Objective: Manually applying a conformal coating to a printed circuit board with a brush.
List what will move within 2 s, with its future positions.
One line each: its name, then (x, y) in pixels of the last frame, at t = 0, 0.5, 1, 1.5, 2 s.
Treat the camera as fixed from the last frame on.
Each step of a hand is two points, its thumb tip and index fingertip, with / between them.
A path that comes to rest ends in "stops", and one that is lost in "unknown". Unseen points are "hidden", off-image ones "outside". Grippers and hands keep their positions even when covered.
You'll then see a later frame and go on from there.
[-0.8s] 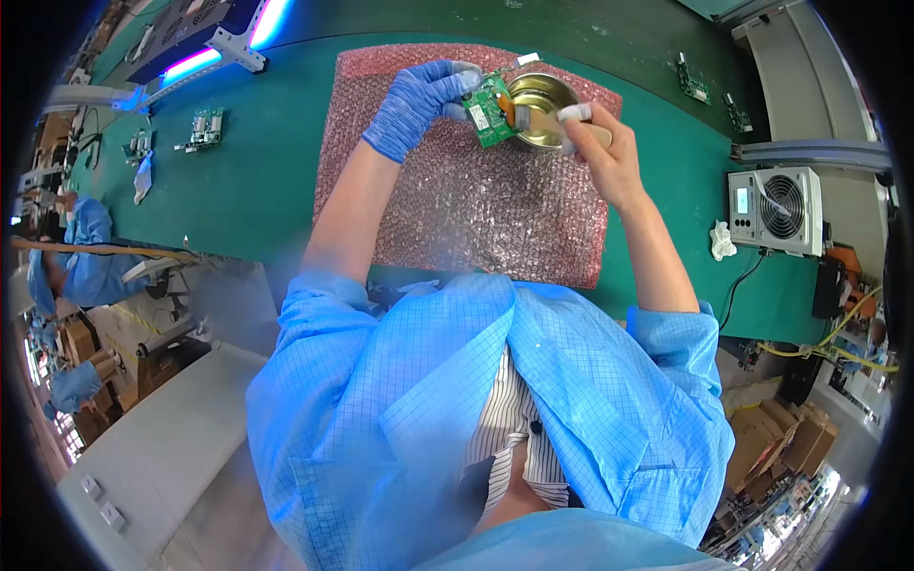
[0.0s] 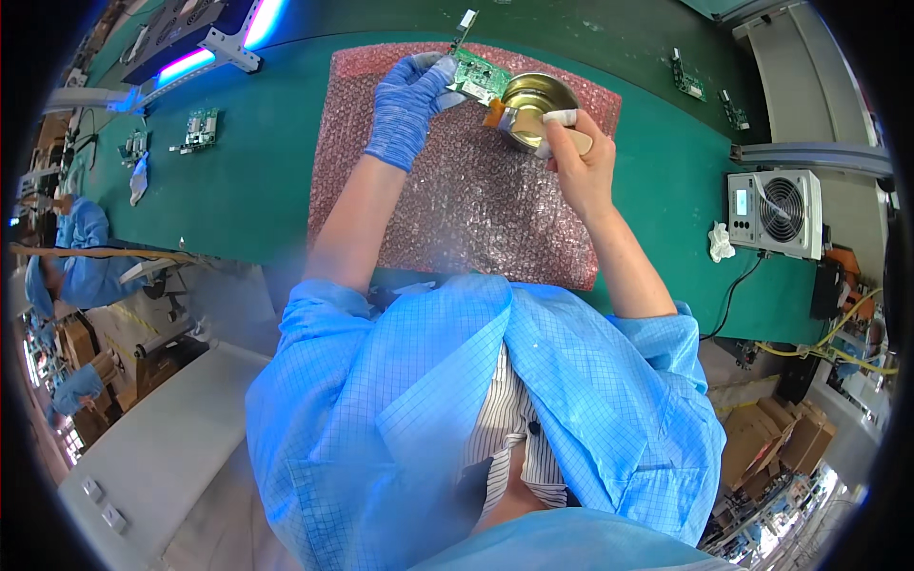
green circuit board: (478, 77) (444, 30) outside outside outside
wooden-handled brush: (537, 128) (566, 114) (636, 141) (684, 179) (690, 180)
green circuit board: (688, 81) (688, 81) (688, 81) (688, 81) (629, 44)
left hand: (449, 64)/(444, 61) (409, 20)/(405, 20) (334, 5)/(324, 10) (658, 47)/(640, 29) (604, 20)/(600, 15)
right hand: (553, 120)/(547, 122) (587, 117)/(579, 117) (659, 152)/(650, 147) (701, 195)/(693, 190) (705, 196)/(698, 191)

